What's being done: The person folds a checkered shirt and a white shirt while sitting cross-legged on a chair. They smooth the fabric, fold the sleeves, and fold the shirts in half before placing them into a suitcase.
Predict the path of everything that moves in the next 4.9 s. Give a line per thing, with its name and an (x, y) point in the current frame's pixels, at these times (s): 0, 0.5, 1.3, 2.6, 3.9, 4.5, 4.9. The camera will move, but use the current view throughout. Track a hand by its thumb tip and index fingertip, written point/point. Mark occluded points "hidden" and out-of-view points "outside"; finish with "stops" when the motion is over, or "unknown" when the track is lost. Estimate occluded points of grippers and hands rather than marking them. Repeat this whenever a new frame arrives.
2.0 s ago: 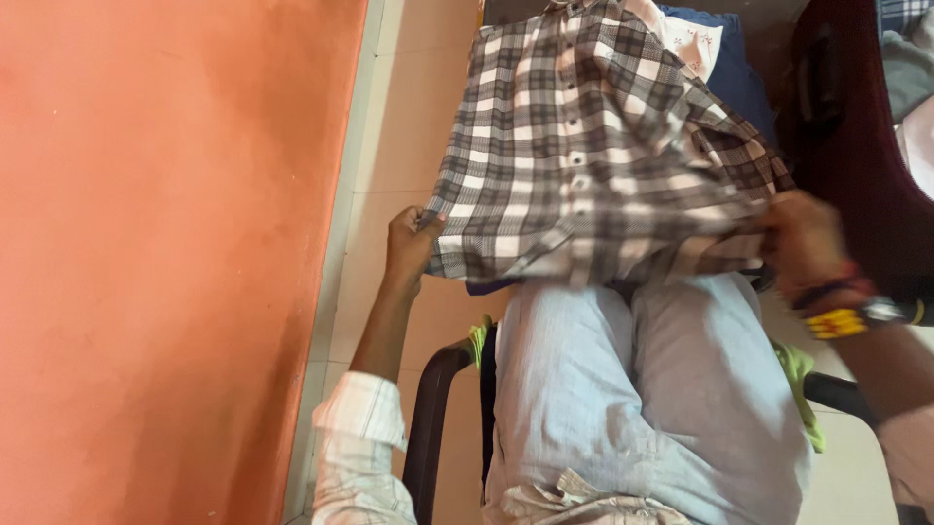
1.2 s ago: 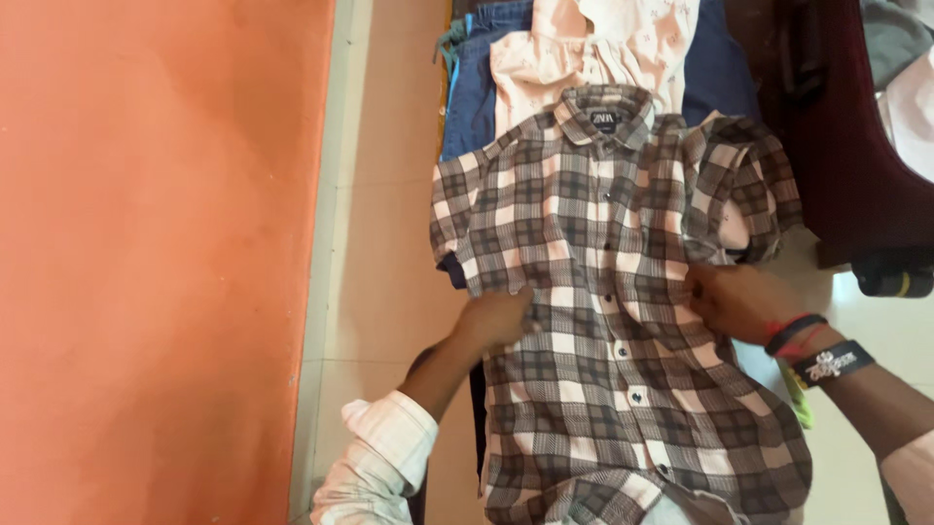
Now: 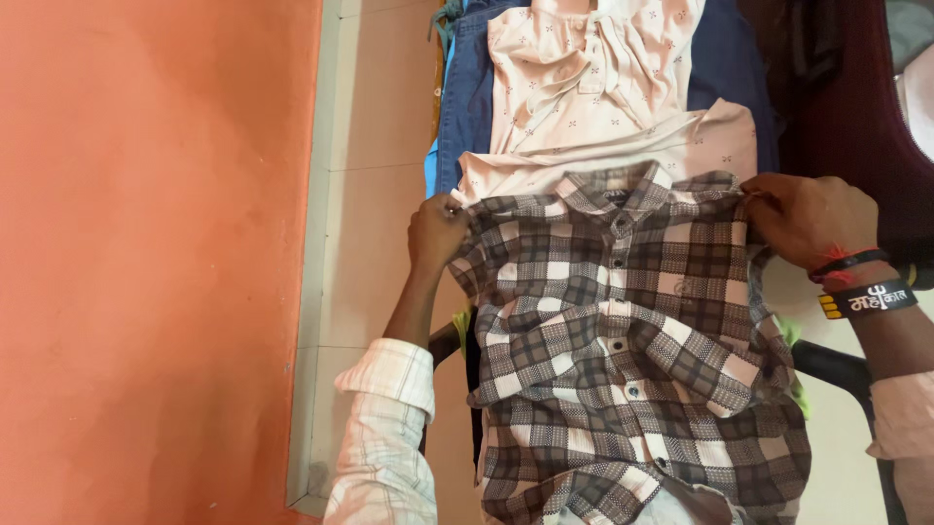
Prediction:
brown and white checkered shirt: (620, 343) (621, 343) (619, 336) (608, 130) (613, 109) (615, 131) (622, 148)
left hand: (468, 212)/(460, 213) (486, 236)/(478, 219) (469, 236)/(457, 238) (494, 252)/(460, 215) (573, 289)/(570, 269) (569, 318)/(574, 315) (620, 362)/(620, 346)
right hand: (748, 203)/(750, 193) (723, 243)/(731, 229) (722, 235)/(741, 235) (731, 247)/(764, 210) (661, 314)/(657, 280) (661, 313)/(659, 295) (636, 283)/(661, 273)

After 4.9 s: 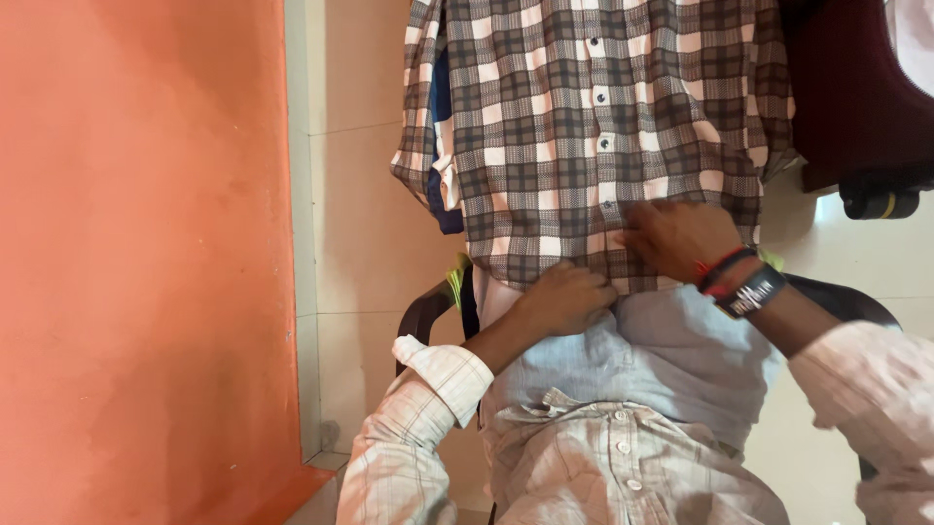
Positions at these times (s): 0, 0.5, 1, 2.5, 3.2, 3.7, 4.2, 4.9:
left hand: (608, 316)/(608, 301) (616, 285)/(610, 275) (593, 223)/(587, 214) (600, 211)/(589, 208) stops
right hand: (621, 237)/(645, 226) (611, 203)/(622, 203) (601, 209)/(619, 204) (606, 203)/(604, 204) (612, 202)/(608, 197) (611, 205)/(608, 194) (610, 204)/(609, 197) (611, 207)/(620, 204)

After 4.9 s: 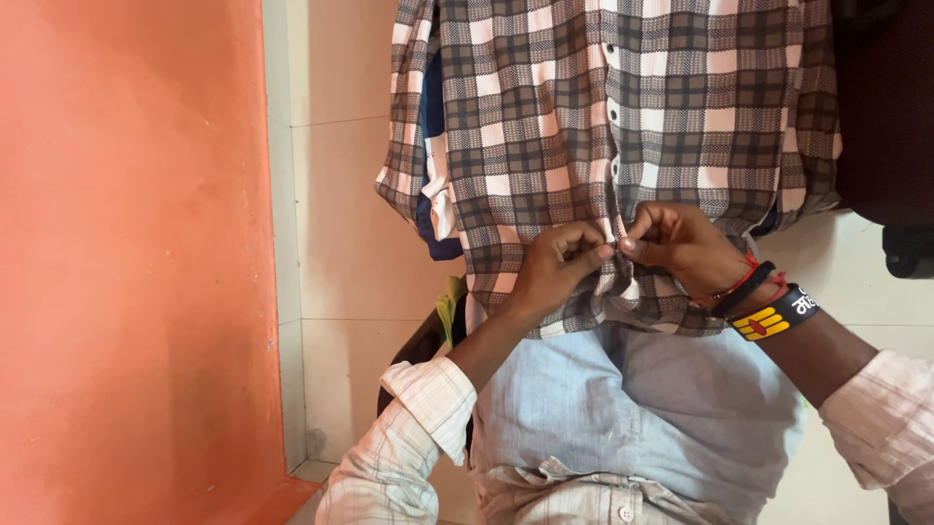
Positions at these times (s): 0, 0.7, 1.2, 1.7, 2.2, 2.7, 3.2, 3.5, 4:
brown and white checkered shirt: (614, 128) (606, 118) (610, 152) (615, 165) stops
left hand: (609, 251)/(604, 254) (547, 327)/(547, 274) (510, 381)/(522, 361) (578, 256)/(581, 247) (611, 250)/(595, 248) (606, 239)/(595, 240) (604, 240)/(592, 238) (609, 241)/(594, 240) (613, 244)/(597, 240)
right hand: (625, 249)/(635, 247) (680, 322)/(675, 266) (720, 354)/(703, 340) (597, 238)/(636, 233) (620, 242)/(623, 245) (619, 232)/(621, 233) (617, 241)/(612, 231) (620, 240)/(623, 238) (619, 234)/(617, 231)

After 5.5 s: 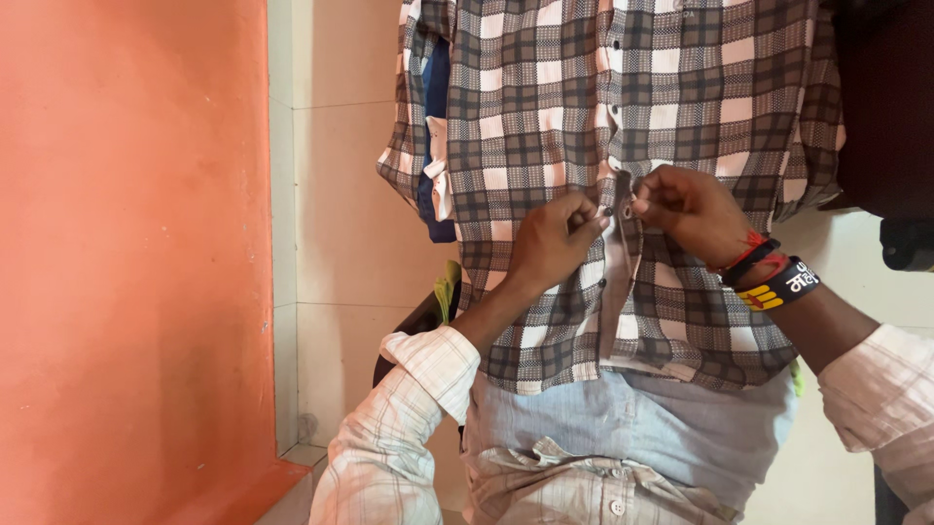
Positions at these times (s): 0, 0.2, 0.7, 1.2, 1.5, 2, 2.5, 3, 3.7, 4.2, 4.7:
left hand: (606, 222)/(593, 221) (608, 237)/(595, 232) (617, 246)/(600, 238) (611, 238)/(592, 237) (613, 203)/(589, 192) (604, 199)/(597, 200) (601, 194)/(600, 202) (602, 194)/(599, 200) (602, 199)/(593, 207) (597, 202)/(588, 208) (602, 175)/(589, 182)
right hand: (635, 208)/(640, 204) (649, 200)/(653, 178) (614, 193)/(627, 183) (624, 183)/(626, 185) (628, 183)/(625, 190) (620, 200)/(619, 195) (622, 200)/(627, 193) (621, 199)/(624, 195) (619, 205)/(628, 201) (665, 181)/(666, 163) (601, 138)/(612, 131)

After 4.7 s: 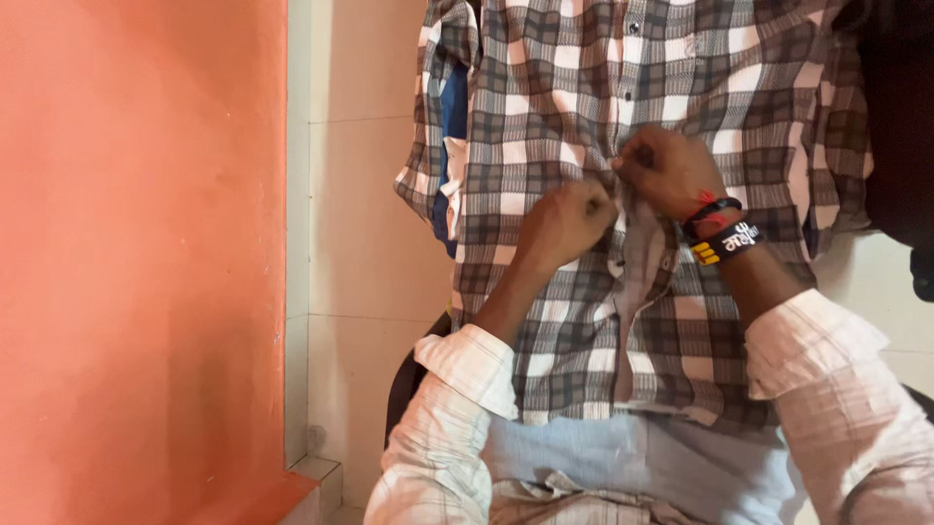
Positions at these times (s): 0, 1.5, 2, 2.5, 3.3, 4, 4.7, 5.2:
brown and white checkered shirt: (628, 175) (607, 140) stops
left hand: (617, 202)/(603, 207) (595, 97)/(588, 134) (601, 103)/(586, 134) (602, 171)/(574, 179) (602, 94)/(598, 103) (604, 79)/(598, 94) (597, 88)/(597, 95) (600, 129)/(603, 119)
right hand: (616, 162)/(628, 155) (611, 106)/(617, 100) (642, 104)/(628, 78) (609, 103)/(621, 78) (618, 93)/(620, 94) (621, 91)/(624, 88) (628, 85)/(636, 67) (648, 63)/(646, 42)

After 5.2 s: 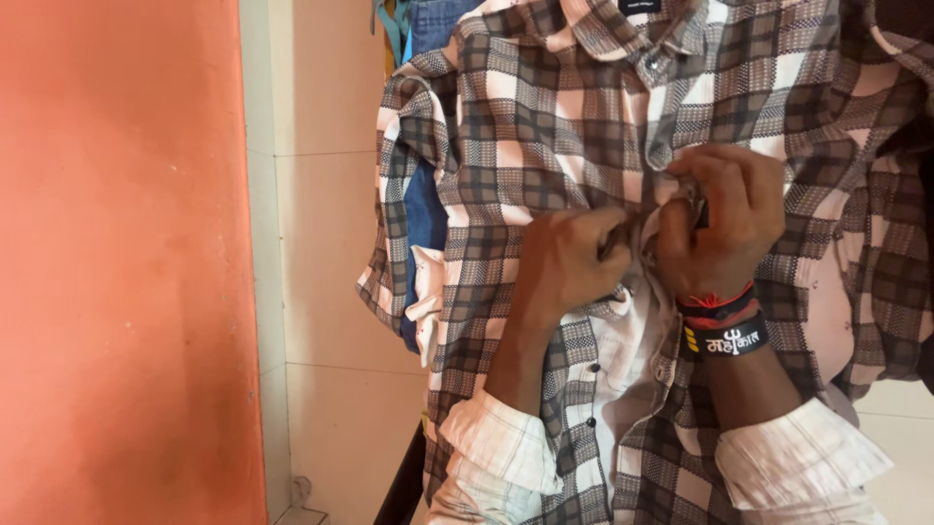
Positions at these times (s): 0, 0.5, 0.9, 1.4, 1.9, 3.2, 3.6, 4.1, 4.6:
left hand: (619, 235)/(622, 223) (618, 190)/(599, 179) (602, 186)/(596, 188) (607, 192)/(601, 190) (605, 193)/(598, 197) (606, 190)/(600, 195) (606, 187)/(601, 192) (644, 248)/(624, 251) (612, 188)/(599, 165)
right hand: (687, 184)/(687, 163) (636, 180)/(645, 176) (625, 187)/(625, 185) (633, 186)/(630, 189) (629, 182)/(629, 190) (625, 185)/(623, 179) (650, 163)/(649, 158) (665, 149)/(693, 144) (631, 185)/(654, 180)

